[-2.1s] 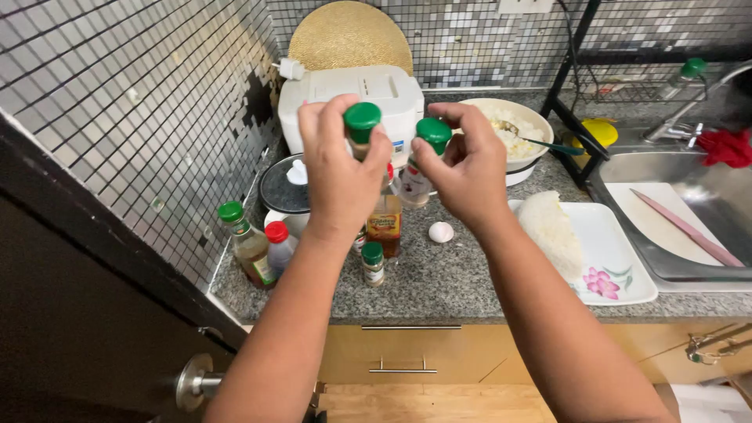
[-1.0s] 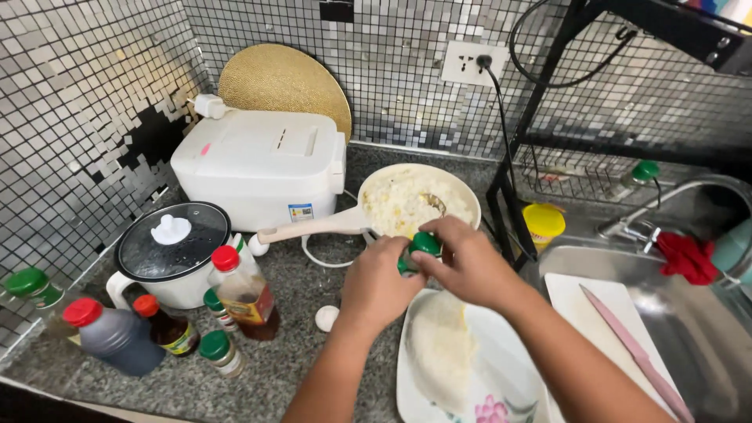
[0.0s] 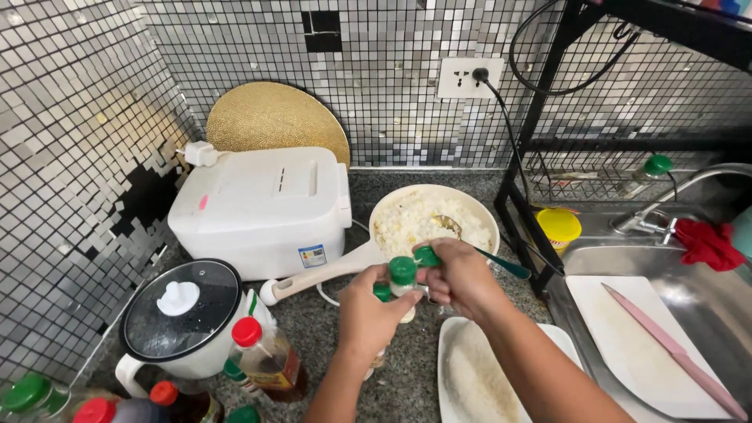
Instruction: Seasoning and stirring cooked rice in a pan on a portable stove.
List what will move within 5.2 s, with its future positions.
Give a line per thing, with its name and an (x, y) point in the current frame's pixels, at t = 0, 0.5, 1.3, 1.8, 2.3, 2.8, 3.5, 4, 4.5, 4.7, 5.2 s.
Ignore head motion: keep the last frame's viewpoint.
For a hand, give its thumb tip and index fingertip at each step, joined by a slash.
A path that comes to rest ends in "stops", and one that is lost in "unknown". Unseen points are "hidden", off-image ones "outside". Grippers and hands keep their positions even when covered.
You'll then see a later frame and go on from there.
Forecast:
green-capped shaker of white seasoning: (403, 287) (414, 247) (461, 176) (453, 197) (481, 197) (499, 174) (462, 166) (439, 171) (443, 156) (430, 174) (442, 165)
green-capped shaker of brown pepper: (380, 317) (402, 298) (396, 295) (407, 288) (410, 292) (406, 269) (396, 258) (392, 259) (386, 261) (386, 261) (381, 257)
left hand: (418, 294)/(397, 274) (423, 248)/(409, 238) (399, 276)/(379, 257) (422, 284)/(399, 272) (425, 279)/(406, 271) (417, 245)/(400, 229) (408, 234)/(389, 220) (402, 236)/(384, 220) (395, 236)/(377, 223) stops
right hand: (439, 243)/(420, 252) (439, 254)/(424, 256) (461, 177)/(483, 176) (443, 191)/(468, 187) (475, 194)/(503, 191) (487, 167)/(517, 169) (451, 160)/(477, 162) (431, 161)/(455, 162) (437, 151)/(460, 154) (424, 167)/(446, 167) (440, 161)/(464, 161)

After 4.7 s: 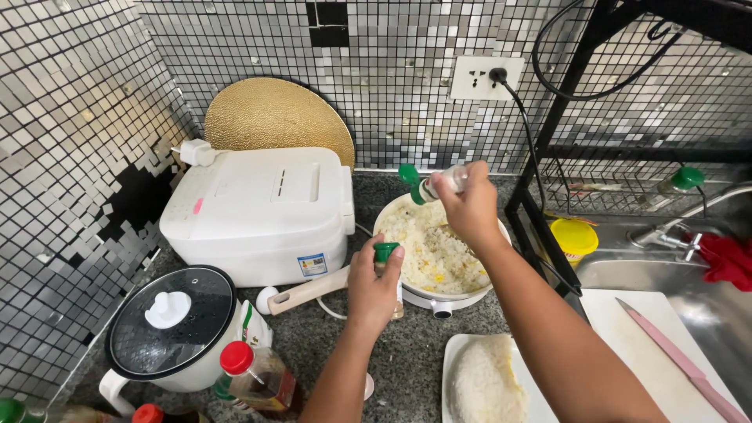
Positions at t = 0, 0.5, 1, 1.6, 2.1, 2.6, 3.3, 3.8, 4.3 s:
green-capped shaker of white seasoning: (441, 184) (455, 176) (476, 166) (503, 186) (516, 197) (487, 234) (471, 237) (467, 231) (436, 226)
green-capped shaker of brown pepper: (390, 276) (385, 272) (390, 272) (402, 269) (404, 268) (405, 268) (402, 271) (393, 269) (383, 269)
left hand: (401, 251)/(382, 236) (395, 248)/(382, 240) (400, 255)/(388, 240) (414, 255)/(402, 239) (417, 256)/(404, 239) (419, 254)/(405, 238) (415, 258)/(401, 242) (406, 257)/(394, 242) (395, 258)/(382, 242)
right hand: (435, 177)/(459, 177) (453, 171)/(479, 171) (467, 161)/(494, 165) (494, 177)/(526, 178) (507, 188)/(542, 194) (475, 229)/(508, 227) (457, 238)/(490, 234) (451, 230)/(484, 226) (422, 226)/(453, 223)

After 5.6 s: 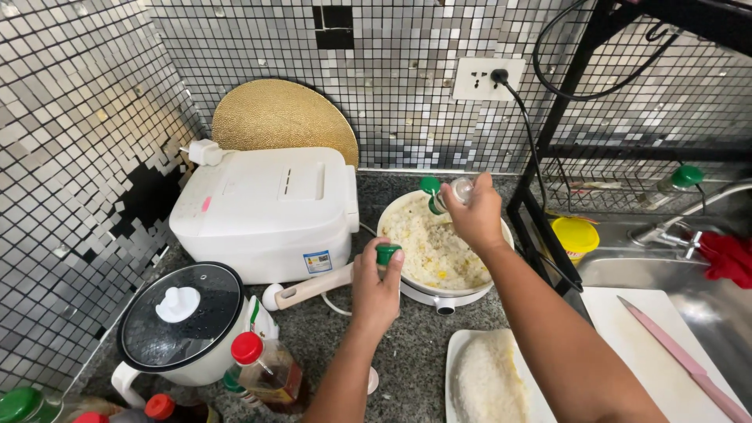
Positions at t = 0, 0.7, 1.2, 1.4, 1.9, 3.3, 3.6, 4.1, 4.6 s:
green-capped shaker of white seasoning: (452, 195) (483, 228) (445, 204) (438, 194) (446, 184) (500, 232) (499, 228) (474, 237) (449, 260)
green-capped shaker of brown pepper: (387, 264) (404, 269) (392, 265) (384, 261) (386, 260) (423, 291) (425, 298) (409, 291) (386, 296)
left hand: (400, 254)/(387, 240) (417, 259)/(402, 242) (404, 254)/(390, 238) (396, 252)/(383, 236) (398, 250)/(383, 234) (437, 279)/(428, 276) (439, 287)/(427, 277) (421, 282)/(407, 266) (400, 274)/(390, 269)
right hand: (442, 188)/(468, 191) (469, 221)/(498, 222) (437, 193)/(461, 199) (427, 186)/(450, 189) (434, 180)/(457, 179) (478, 226)/(501, 223) (474, 217)/(501, 218) (454, 224)/(480, 224) (484, 247)/(472, 275)

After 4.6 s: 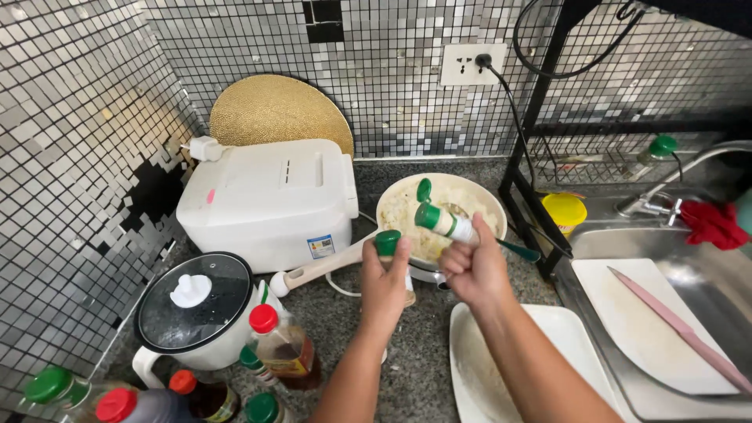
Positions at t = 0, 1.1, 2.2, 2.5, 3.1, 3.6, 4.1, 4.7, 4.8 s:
green-capped shaker of white seasoning: (449, 224) (416, 312) (416, 365) (395, 389) (377, 379) stops
green-capped shaker of brown pepper: (392, 264) (378, 323) (377, 326) (375, 322) (400, 317) (441, 313) (474, 269) (493, 181) (487, 181)
left hand: (405, 242)/(395, 241) (411, 329)/(408, 285) (403, 334)/(397, 294) (406, 328)/(396, 294) (428, 329)/(413, 302) (449, 331)/(438, 288) (512, 262)/(491, 247) (469, 263)/(434, 239) (457, 260)/(427, 236)
right hand: (481, 216)/(471, 242) (403, 337)/(420, 317) (399, 381)/(420, 355) (378, 407)/(393, 378) (450, 331)/(456, 313) (454, 302)/(454, 291) (504, 269)/(474, 282) (489, 171)/(497, 170) (479, 174)/(491, 174)

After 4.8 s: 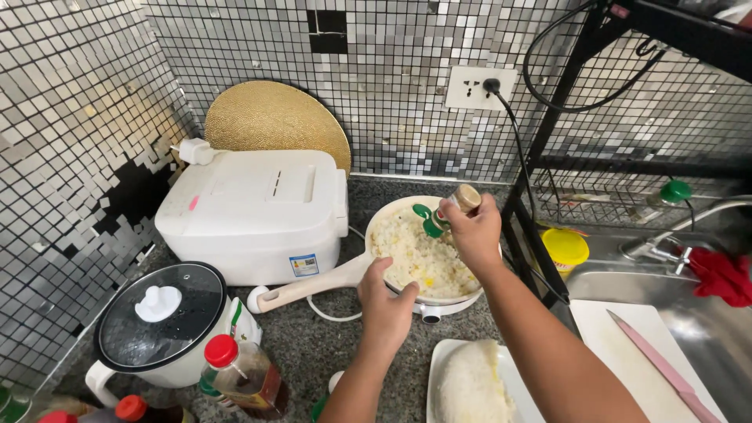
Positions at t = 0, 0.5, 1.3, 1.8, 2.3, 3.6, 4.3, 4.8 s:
green-capped shaker of brown pepper: (454, 208) (437, 208) (448, 224) (459, 221) (440, 221) (417, 225) (468, 212) (421, 225)
right hand: (444, 200)/(459, 201) (441, 194)/(443, 196) (453, 210)/(452, 213) (467, 208)/(462, 209) (451, 213)/(450, 210) (400, 221)/(421, 219) (455, 209)/(481, 206) (409, 229)/(428, 217)

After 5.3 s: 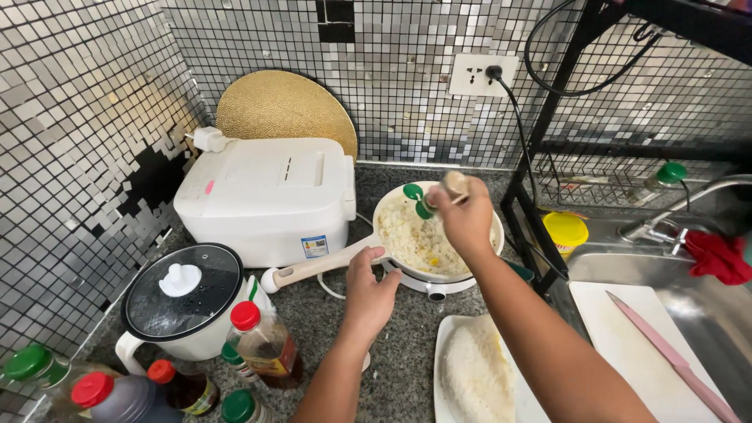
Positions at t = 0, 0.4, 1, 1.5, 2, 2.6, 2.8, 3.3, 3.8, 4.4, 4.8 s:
green-capped shaker of brown pepper: (443, 194) (432, 275) (411, 334) (408, 353) (403, 413) (288, 422) (275, 420) (260, 402) (259, 384) stops
metal spoon with green handle: (515, 269) (515, 269) (515, 269) (515, 269) (515, 269) (515, 269) (515, 269) (515, 269) (515, 269) (483, 237) (488, 220)
left hand: (397, 272)/(379, 251) (426, 292)/(392, 241) (405, 358)/(384, 302) (399, 349)/(389, 309) (380, 422)/(387, 384) outside/(246, 386) outside/(242, 383) outside/(226, 382) (297, 406)/(295, 381) (394, 286)/(381, 255) (390, 278)/(367, 250)
right hand: (429, 192)/(447, 184) (448, 257)/(451, 249) (426, 322)/(445, 316) (404, 362)/(427, 345) (389, 408)/(412, 383) outside/(299, 408) outside/(290, 401) outside/(288, 397) (420, 348)/(422, 329) (510, 250)/(512, 237) (521, 223)/(516, 215)

